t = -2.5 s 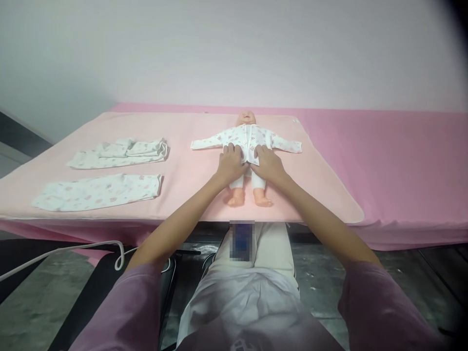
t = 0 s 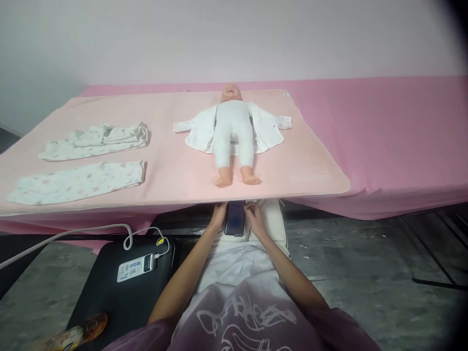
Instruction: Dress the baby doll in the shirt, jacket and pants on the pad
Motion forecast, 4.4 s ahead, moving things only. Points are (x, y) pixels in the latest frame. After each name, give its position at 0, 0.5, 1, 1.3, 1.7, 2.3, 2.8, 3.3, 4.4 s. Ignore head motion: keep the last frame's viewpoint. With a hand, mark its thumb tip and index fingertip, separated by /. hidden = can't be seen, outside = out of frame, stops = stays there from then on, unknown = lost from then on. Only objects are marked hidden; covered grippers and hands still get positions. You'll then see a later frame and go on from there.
left hand: (232, 197)/(233, 196) (229, 194)/(230, 191) (232, 194)/(229, 190) (230, 194)/(231, 191) (230, 199)/(230, 203) (227, 213)/(227, 213) stops
right hand: (246, 207)/(247, 207) (248, 207)/(248, 208) (252, 215)/(252, 217) (249, 217)/(251, 221) (243, 229)/(245, 229) (245, 226)/(245, 229) (244, 215)/(246, 218) (245, 213)/(247, 219) (246, 208)/(249, 208)

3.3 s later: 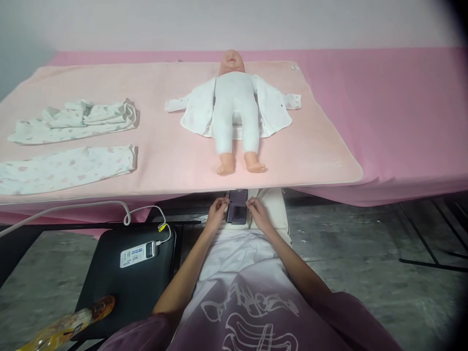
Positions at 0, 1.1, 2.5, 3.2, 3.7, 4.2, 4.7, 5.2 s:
left hand: (229, 200)/(228, 201) (231, 200)/(229, 202) (229, 201)/(228, 203) (231, 202)/(229, 203) (230, 205)/(228, 207) (228, 204)/(228, 207) (229, 201)/(227, 204) (235, 185)/(231, 179)
right hand: (247, 202)/(248, 207) (248, 196)/(251, 196) (239, 195)/(251, 191) (243, 204)/(245, 191) (240, 208)/(239, 194) (244, 206)/(243, 193) (249, 207)/(245, 194) (250, 206)/(246, 193)

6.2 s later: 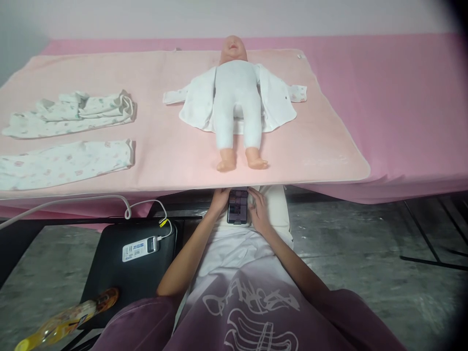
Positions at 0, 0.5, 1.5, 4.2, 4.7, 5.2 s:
white baby pants with pink print: (66, 164) (66, 164) (66, 164) (291, 266) (260, 134) (269, 74)
left hand: (235, 181)/(233, 175) (234, 183)/(233, 179) (220, 207)/(223, 206) (277, 327)/(269, 266) unknown
right hand: (251, 203)/(248, 189) (249, 200)/(247, 187) (264, 211)/(263, 199) (283, 279)/(287, 281) unknown

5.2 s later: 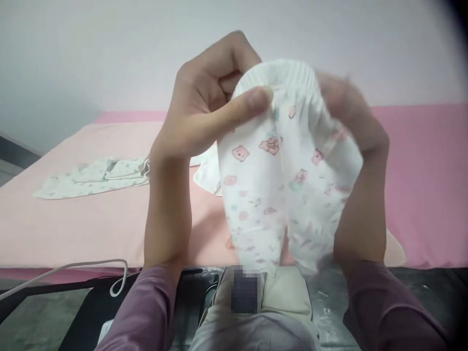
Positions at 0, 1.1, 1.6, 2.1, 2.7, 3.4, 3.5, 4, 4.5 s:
white baby pants with pink print: (285, 166) (263, 168) (280, 141) (284, 125) (274, 121) (248, 242) (249, 240) (255, 212) (254, 211)
left hand: (278, 90)/(259, 103) (267, 128)/(255, 130) (261, 147)/(247, 141) (261, 142)/(261, 131) (264, 131)/(256, 121) (228, 243)/(231, 237) (230, 238)/(236, 236) (226, 211)/(227, 202) unknown
right hand: (306, 101)/(288, 113) (269, 179)/(256, 158) (279, 115)/(260, 123) (297, 94)/(266, 95) (289, 118)/(265, 128) (251, 230)/(247, 218) (250, 226)/(248, 217) (247, 208)/(251, 195) (268, 322)/(271, 310)

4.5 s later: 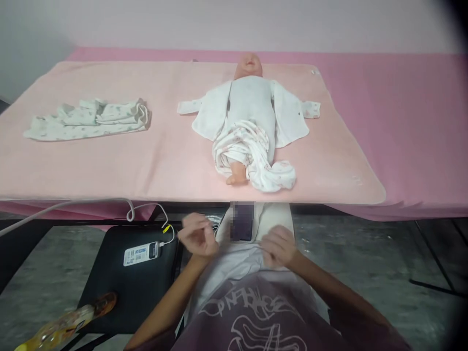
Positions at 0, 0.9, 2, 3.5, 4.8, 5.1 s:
right hand: (258, 240)/(261, 235) (248, 225)/(253, 219) (253, 223)/(253, 222) (257, 215)/(257, 213) (361, 211)/(369, 206) (270, 151)/(273, 137)

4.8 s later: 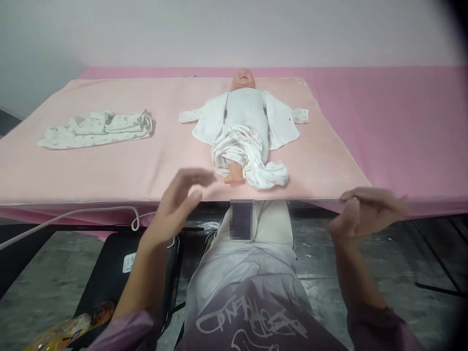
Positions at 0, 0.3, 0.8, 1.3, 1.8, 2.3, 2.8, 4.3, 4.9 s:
left hand: (204, 189)/(211, 176) (250, 132)/(246, 125) (249, 143)/(245, 139) (251, 143)/(250, 136) stops
right hand: (345, 200)/(353, 195) (263, 151)/(266, 139) (255, 145)/(260, 143) (249, 219)/(249, 214) (241, 220)/(240, 206) (253, 215)/(251, 207) (258, 217)/(254, 212) (263, 221)/(261, 215) (254, 230)/(254, 218)

